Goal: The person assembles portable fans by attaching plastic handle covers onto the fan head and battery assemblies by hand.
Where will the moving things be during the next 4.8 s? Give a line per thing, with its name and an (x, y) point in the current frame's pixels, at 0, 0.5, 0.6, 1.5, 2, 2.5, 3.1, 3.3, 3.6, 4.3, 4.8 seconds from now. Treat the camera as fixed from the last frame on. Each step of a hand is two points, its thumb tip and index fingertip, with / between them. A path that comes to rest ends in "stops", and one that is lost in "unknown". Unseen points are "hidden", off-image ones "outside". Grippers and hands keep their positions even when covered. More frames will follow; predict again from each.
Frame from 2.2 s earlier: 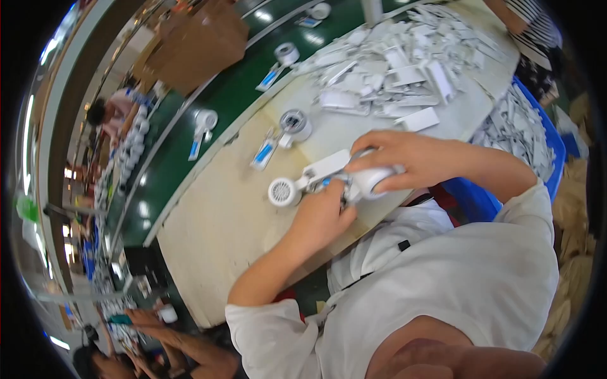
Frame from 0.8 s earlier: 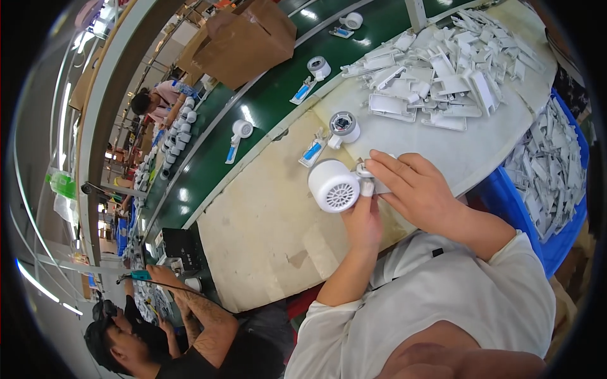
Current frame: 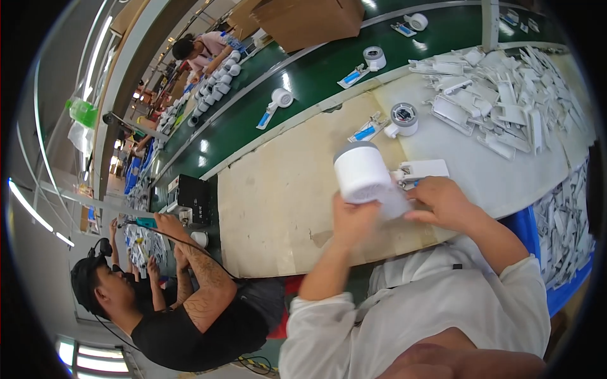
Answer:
white portable fan with blue battery: (374, 188) (241, 203) stops
white portable fan with blue battery: (274, 106) (274, 106) (274, 106) (354, 136) (424, 188) (449, 194) (446, 203) (448, 216) (430, 175) (411, 151) (385, 162)
white plastic handle cover: (393, 202) (318, 211) (306, 213) (239, 219) (239, 219) (239, 219) (239, 219) (239, 219) (239, 219) (239, 219) hidden
white plastic handle cover: hidden hidden hidden hidden hidden hidden hidden hidden hidden (450, 161) (424, 175)
left hand: (370, 193)/(359, 172) (250, 168)/(241, 158) (255, 141)/(247, 134) (321, 116)/(349, 117) (408, 180)/(418, 177) (435, 209)/(434, 196) (432, 219)/(429, 200) (435, 230)/(432, 212) (419, 178)/(430, 175) (399, 150)/(401, 138) (382, 156)/(382, 143)
right hand: (417, 212)/(425, 197) (438, 175)/(434, 164) (437, 175)/(433, 167) (416, 185)/(418, 130) (465, 190)/(460, 141) (481, 179)/(467, 137) (473, 215)/(454, 188) (465, 221)/(448, 195) (500, 134)/(493, 108) (431, 176)/(428, 138) (433, 174)/(430, 168)

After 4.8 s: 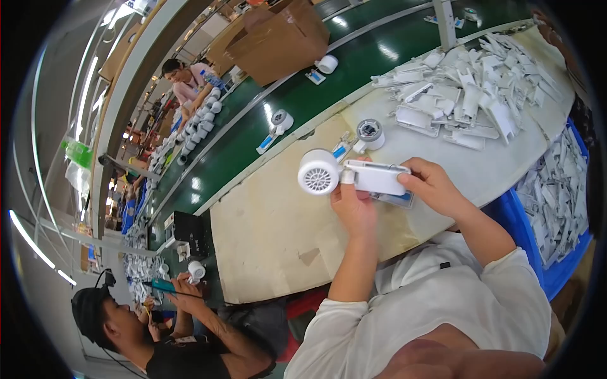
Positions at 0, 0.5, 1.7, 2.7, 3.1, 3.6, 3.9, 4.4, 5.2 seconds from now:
white portable fan with blue battery: (347, 174) (346, 175) (239, 231) stops
white portable fan with blue battery: (275, 131) (275, 131) (275, 131) (274, 125) (374, 159) (397, 174) (416, 178) (413, 172) (374, 147)
white plastic handle cover: (378, 179) (378, 181) (241, 248) stops
white plastic handle cover: hidden hidden hidden hidden hidden hidden hidden (496, 107) (444, 153)
left hand: (349, 170)/(348, 158) (334, 186)/(350, 158) (248, 235)/(239, 230) (279, 122)/(291, 124) (361, 151)/(371, 148) (393, 184)/(389, 173) (401, 201)/(394, 185) (378, 182)/(386, 180) (352, 156)/(357, 144)
right hand: (398, 178)/(398, 173) (394, 186)/(398, 174) (407, 178)/(404, 171) (402, 170)/(388, 139) (422, 163)/(414, 133) (439, 151)/(422, 143) (434, 190)/(410, 159) (487, 122)/(490, 101) (449, 169)/(443, 150)

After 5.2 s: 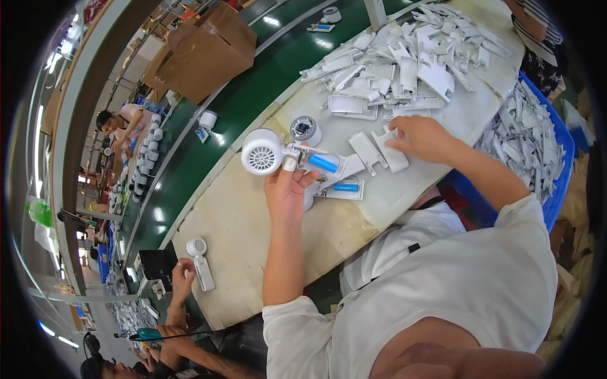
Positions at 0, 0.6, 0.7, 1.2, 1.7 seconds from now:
white portable fan with blue battery: (288, 156) (304, 155) (307, 154) (302, 170) (301, 178)
white plastic handle cover: (390, 149) (369, 145) (351, 161) (334, 168) (331, 177)
left hand: (289, 160)/(293, 146) (298, 160)/(304, 148) (303, 159)/(306, 147) (298, 174)/(303, 156) (301, 180)/(293, 166)
right hand: (397, 150)/(388, 131) (372, 155)/(357, 119) (359, 173)/(339, 135) (340, 180)/(316, 146) (334, 190)/(311, 156)

